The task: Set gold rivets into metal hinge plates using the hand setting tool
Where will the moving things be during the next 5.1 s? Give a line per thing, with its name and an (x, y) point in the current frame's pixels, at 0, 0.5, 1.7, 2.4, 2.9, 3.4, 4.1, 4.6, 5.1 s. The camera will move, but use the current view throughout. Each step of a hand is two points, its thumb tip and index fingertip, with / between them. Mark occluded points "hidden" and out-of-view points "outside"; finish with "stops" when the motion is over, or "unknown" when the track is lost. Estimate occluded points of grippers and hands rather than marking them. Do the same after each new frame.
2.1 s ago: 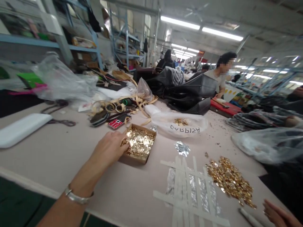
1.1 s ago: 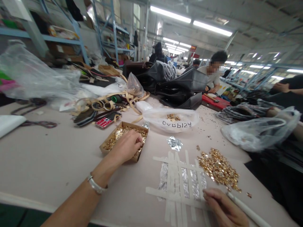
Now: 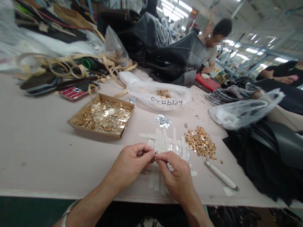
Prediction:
white tape-wrapped hand setting tool: (221, 175) (221, 175) (221, 175) (221, 175) (221, 175) (221, 175) (221, 175) (210, 164) (224, 165)
small silver washer: hidden hidden hidden (159, 122) (168, 133) (160, 153) hidden hidden hidden
left hand: (157, 153)/(155, 158) (158, 157)/(159, 163) (149, 169)/(158, 162) (151, 168)/(159, 162) (150, 167)/(159, 162) (150, 169)/(159, 163) stops
right hand: (160, 160)/(153, 160) (161, 161)/(158, 157) (164, 127)/(162, 123) (160, 126)/(159, 124) (168, 134)/(168, 137) (163, 156)/(162, 159) (161, 156)/(160, 158) (202, 160)/(202, 155) (224, 157)/(222, 154)

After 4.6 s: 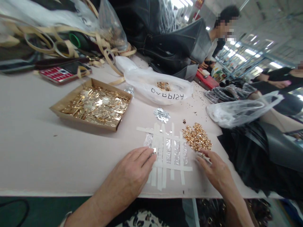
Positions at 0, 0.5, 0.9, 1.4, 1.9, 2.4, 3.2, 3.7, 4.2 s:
white tape-wrapped hand setting tool: (207, 160) (220, 162) (187, 149) (172, 147) (168, 143) (173, 145) (156, 140) (183, 147) (209, 167)
left hand: (147, 165)/(157, 158) (149, 166)/(157, 158) (150, 166)/(158, 157) (148, 166)/(157, 158) (149, 166)/(156, 159) (147, 165)/(157, 159) (148, 167)/(156, 162) (147, 158)/(158, 155) (159, 156)/(158, 161)
right hand: (199, 157)/(199, 151) (220, 154)/(218, 151) (211, 134)/(207, 143) (192, 129)/(188, 137) (193, 126)/(186, 134) (201, 130)/(192, 139) (182, 128)/(172, 142) (193, 134)/(185, 148) (208, 149)/(194, 161)

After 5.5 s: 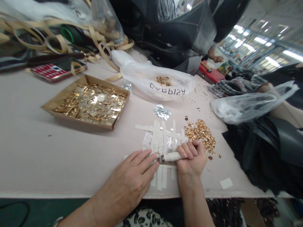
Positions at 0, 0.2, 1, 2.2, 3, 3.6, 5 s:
white tape-wrapped hand setting tool: (179, 155) (178, 155) (190, 160) hidden hidden hidden hidden
left hand: (151, 173)/(160, 165) (151, 174)/(160, 166) (146, 174)/(148, 176) (159, 139)/(162, 143) (71, 91)/(73, 94) (89, 104)/(97, 105) unknown
right hand: (200, 138)/(197, 145) (198, 139)/(196, 145) (206, 145)/(195, 160) (205, 157)/(201, 158) (170, 158)/(167, 159) (170, 160)/(167, 161) unknown

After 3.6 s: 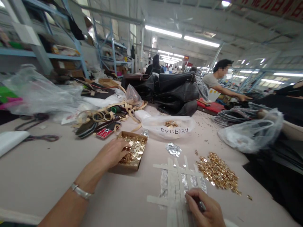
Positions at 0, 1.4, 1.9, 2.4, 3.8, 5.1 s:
small gold rivet: (186, 192) hidden hidden (187, 187) (179, 195) hidden

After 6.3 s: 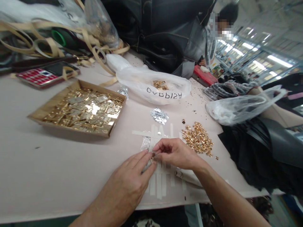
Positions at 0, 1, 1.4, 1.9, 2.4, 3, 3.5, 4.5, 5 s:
white tape-wrapped hand setting tool: (189, 178) hidden hidden (187, 158) (180, 160) (173, 152) (174, 153) (169, 158) (184, 157)
right hand: (159, 157)/(154, 155) (175, 172)/(175, 164) unknown

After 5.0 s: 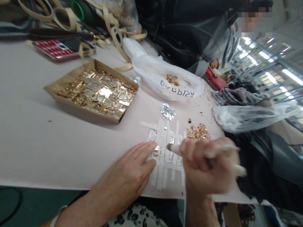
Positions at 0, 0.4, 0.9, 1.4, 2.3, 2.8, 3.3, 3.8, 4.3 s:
white tape-wrapped hand setting tool: (192, 154) (191, 161) (194, 164) (181, 155) (180, 156) (181, 156) (177, 157) (176, 156) (175, 158)
gold hinge plate: (156, 151) (159, 154) (163, 156) (161, 157) (156, 155) (158, 157) stops
left hand: (149, 168)/(155, 166) (150, 155)/(162, 152) (164, 172)/(160, 175) (156, 172)/(162, 164) (148, 168)/(156, 165) (151, 176)/(160, 169) (153, 176)/(161, 167) (152, 178)/(160, 167) (153, 178)/(159, 168)
right hand: (205, 139)/(194, 155) (207, 145)/(200, 159) (213, 149)/(206, 160) (200, 141)/(198, 148) (205, 141)/(200, 150) (204, 142)/(200, 150) (198, 142)/(195, 150) (196, 141)/(194, 148) (197, 146)/(191, 157)

